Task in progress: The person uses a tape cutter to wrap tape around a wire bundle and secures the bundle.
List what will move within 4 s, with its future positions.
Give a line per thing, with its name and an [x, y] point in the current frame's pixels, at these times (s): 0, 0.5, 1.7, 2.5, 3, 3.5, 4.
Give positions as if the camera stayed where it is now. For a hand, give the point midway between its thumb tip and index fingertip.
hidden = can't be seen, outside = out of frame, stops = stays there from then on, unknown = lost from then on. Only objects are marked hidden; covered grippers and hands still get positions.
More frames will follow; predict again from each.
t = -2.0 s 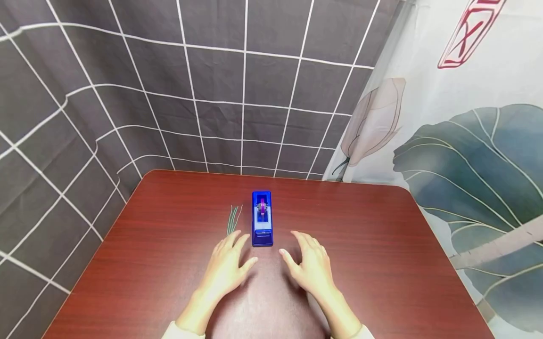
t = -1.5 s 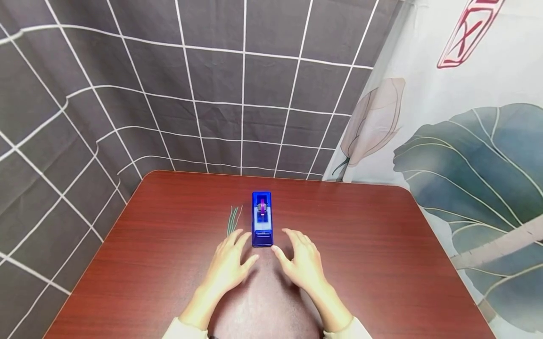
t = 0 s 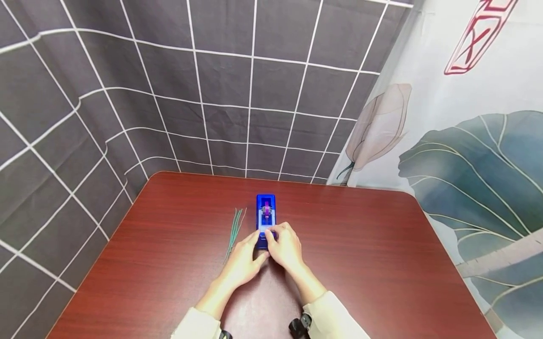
right hand: [270, 232] [270, 232] [271, 229] [272, 237] [272, 239] [275, 238] [278, 244]

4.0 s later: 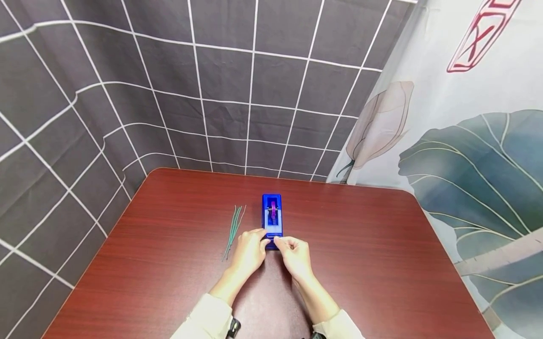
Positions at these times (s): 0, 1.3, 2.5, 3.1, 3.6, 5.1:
blue tape dispenser: [272, 221] [273, 221] [273, 221] [273, 222] [275, 219] [280, 213]
clear tape strip: [274, 228] [274, 235] [274, 239] [275, 242] [276, 242] [280, 238]
right hand: [277, 242] [277, 252] [276, 261] [276, 265] [277, 264] [282, 263]

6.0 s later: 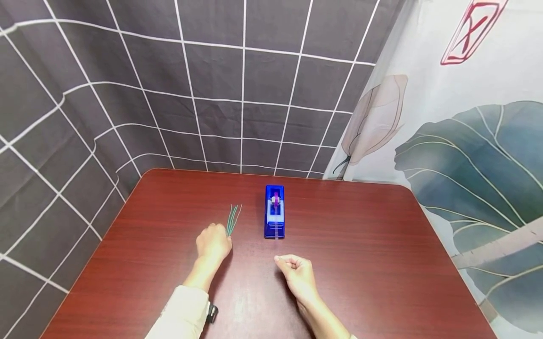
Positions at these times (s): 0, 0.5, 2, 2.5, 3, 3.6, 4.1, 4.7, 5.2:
green wire bundle: [230, 229] [233, 229] [229, 228] [226, 230] [230, 232] [226, 236] [230, 243] [231, 244] [235, 247]
left hand: [228, 240] [227, 242] [224, 239] [224, 238] [228, 239] [223, 244] [226, 251] [228, 252] [232, 254]

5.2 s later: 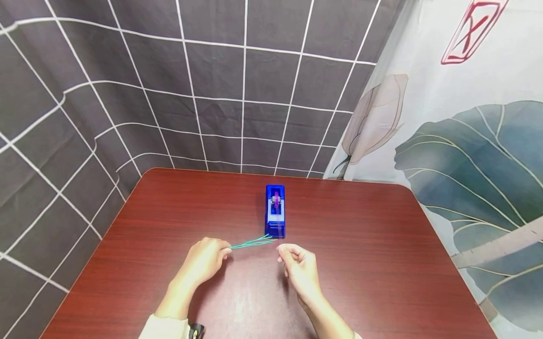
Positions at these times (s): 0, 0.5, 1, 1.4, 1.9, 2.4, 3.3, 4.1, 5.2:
green wire bundle: [236, 247] [253, 245] [269, 245] [278, 243] [283, 243] [285, 243] [283, 244] [281, 243] [276, 244]
left hand: [232, 254] [250, 250] [265, 249] [272, 246] [276, 246] [280, 247] [277, 249] stops

